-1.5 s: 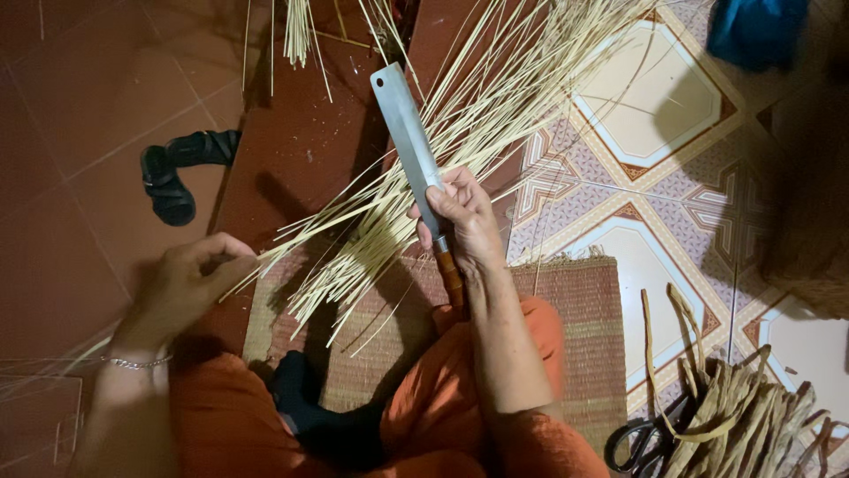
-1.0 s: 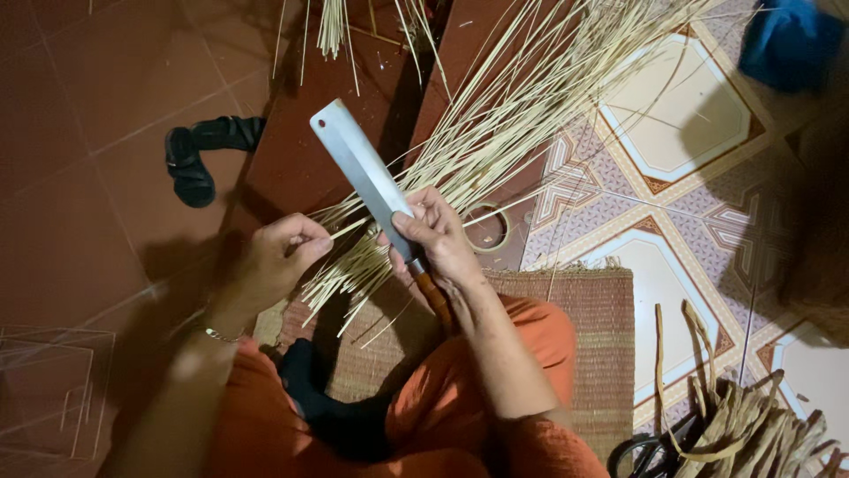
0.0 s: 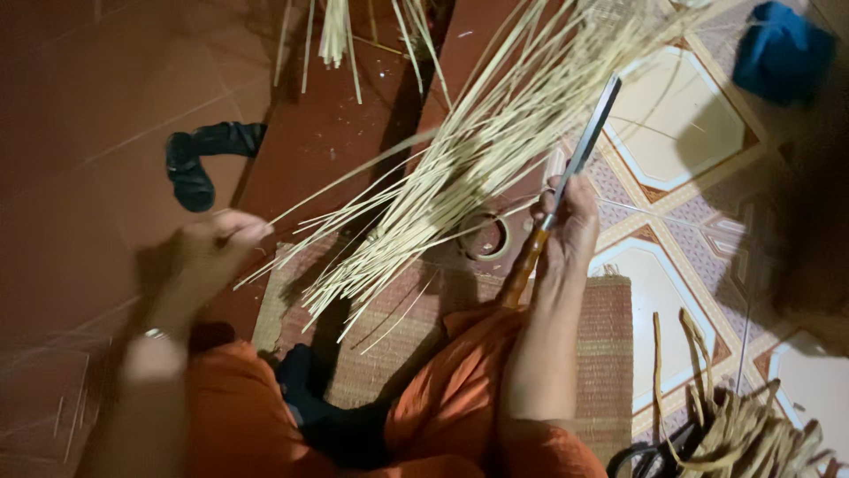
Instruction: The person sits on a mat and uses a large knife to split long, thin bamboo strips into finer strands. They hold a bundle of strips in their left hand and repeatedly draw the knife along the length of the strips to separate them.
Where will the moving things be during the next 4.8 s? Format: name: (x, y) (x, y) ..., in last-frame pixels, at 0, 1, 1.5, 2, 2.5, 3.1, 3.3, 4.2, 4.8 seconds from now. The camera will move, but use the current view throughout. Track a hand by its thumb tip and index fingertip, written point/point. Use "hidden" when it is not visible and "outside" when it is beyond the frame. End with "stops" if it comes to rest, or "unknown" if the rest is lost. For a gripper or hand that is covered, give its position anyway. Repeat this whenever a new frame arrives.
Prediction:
large knife with wooden handle: (564, 186) (412, 208) (356, 242) (384, 223) (405, 210) (457, 193) (449, 190) (380, 222) (430, 198)
long thin bamboo strip: (271, 223) (338, 236) (365, 239) (365, 230) (342, 240) (311, 245) (310, 244) (320, 249) (302, 251)
left hand: (264, 231)/(269, 231) (331, 238)/(329, 242) (342, 240)/(349, 234) (339, 244)/(336, 246) (325, 251)/(323, 252) (292, 256)/(289, 255) (298, 254)/(300, 251) (328, 246)/(329, 248) (303, 258)/(302, 260)
right hand: (561, 175)/(555, 165) (418, 214)/(416, 202) (369, 248)/(368, 234) (392, 229)/(393, 218) (413, 216)/(415, 206) (457, 194)/(461, 185) (452, 194)/(457, 186) (390, 227)/(392, 215) (441, 200)/(445, 189)

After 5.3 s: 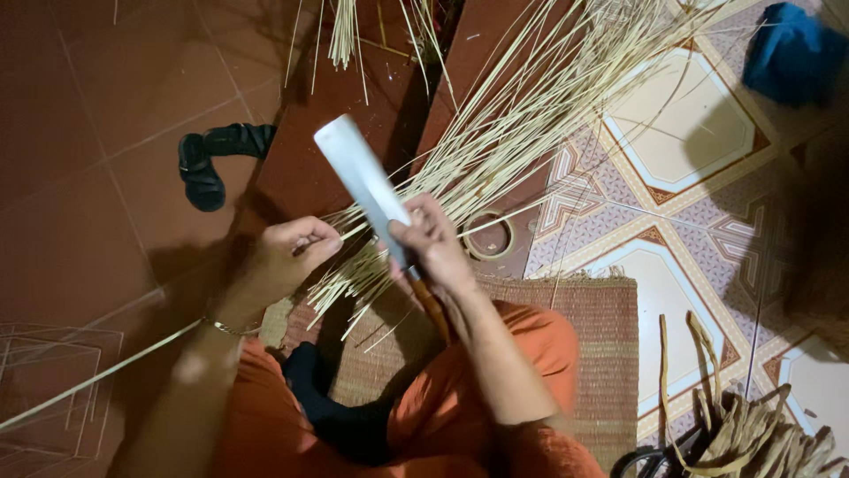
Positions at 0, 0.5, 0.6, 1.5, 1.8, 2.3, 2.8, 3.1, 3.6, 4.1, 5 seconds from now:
large knife with wooden handle: (385, 219) (456, 195) (493, 190) (510, 177) (403, 214) (413, 215) (383, 225) (392, 218) (422, 203) (382, 224) (421, 204)
long thin bamboo strip: (325, 244) (304, 246) (296, 238) (74, 66) (410, 152) (490, 147) (543, 150) (535, 154) (503, 174) (431, 199) (365, 233)
left hand: (335, 246)/(335, 243) (311, 246)/(309, 250) (295, 235)/(294, 239) (158, 164)/(170, 164) (285, 191)/(295, 192) (359, 233)/(360, 228) (360, 222)/(359, 223) (358, 227)/(359, 227) (344, 239)/(348, 239) (357, 233)/(359, 229) (325, 258)/(329, 260)
right hand: (400, 221)/(403, 207) (463, 191)/(462, 181) (495, 179)/(492, 172) (502, 181)/(497, 162) (405, 208)/(394, 177) (415, 205)/(412, 179) (392, 225)/(391, 205) (398, 218)/(398, 213) (427, 202)/(430, 198) (393, 225)/(396, 215) (426, 203)/(432, 201)

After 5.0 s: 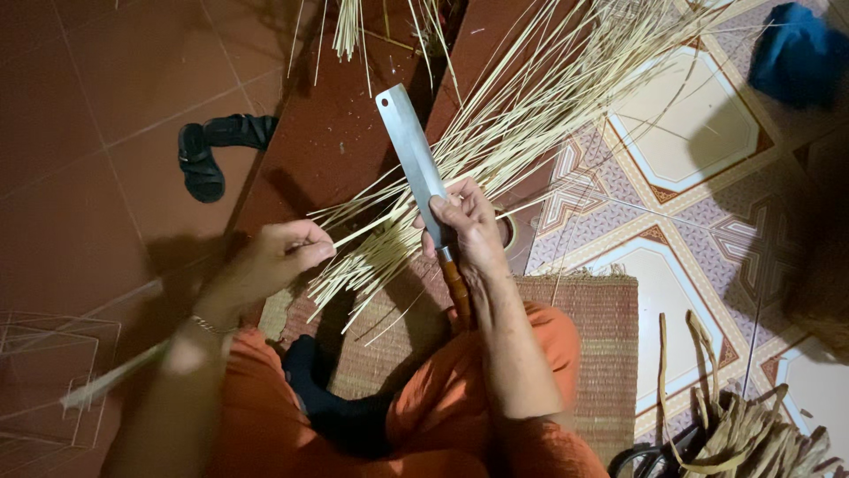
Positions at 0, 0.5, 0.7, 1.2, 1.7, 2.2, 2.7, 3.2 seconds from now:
large knife with wooden handle: (428, 199) (398, 217) (425, 202) (481, 180) (528, 183) (645, 228) (661, 242) (660, 219)
long thin bamboo strip: (371, 227) (360, 231) (347, 237) (316, 236) (245, 253) (332, 213) (471, 195) hidden
left hand: (331, 251)/(334, 253) (347, 243)/(350, 243) (335, 248)/(336, 248) (301, 251)/(305, 255) (217, 265)/(230, 252) (337, 209)/(341, 213) (488, 222)/(482, 218) (476, 210)/(478, 214)
right hand: (434, 199)/(440, 197) (406, 218)/(412, 211) (432, 204)/(437, 200) (488, 185)/(492, 185) (534, 180)/(537, 181) (681, 206)/(670, 206) (699, 224)/(689, 220) (697, 207)/(686, 204)

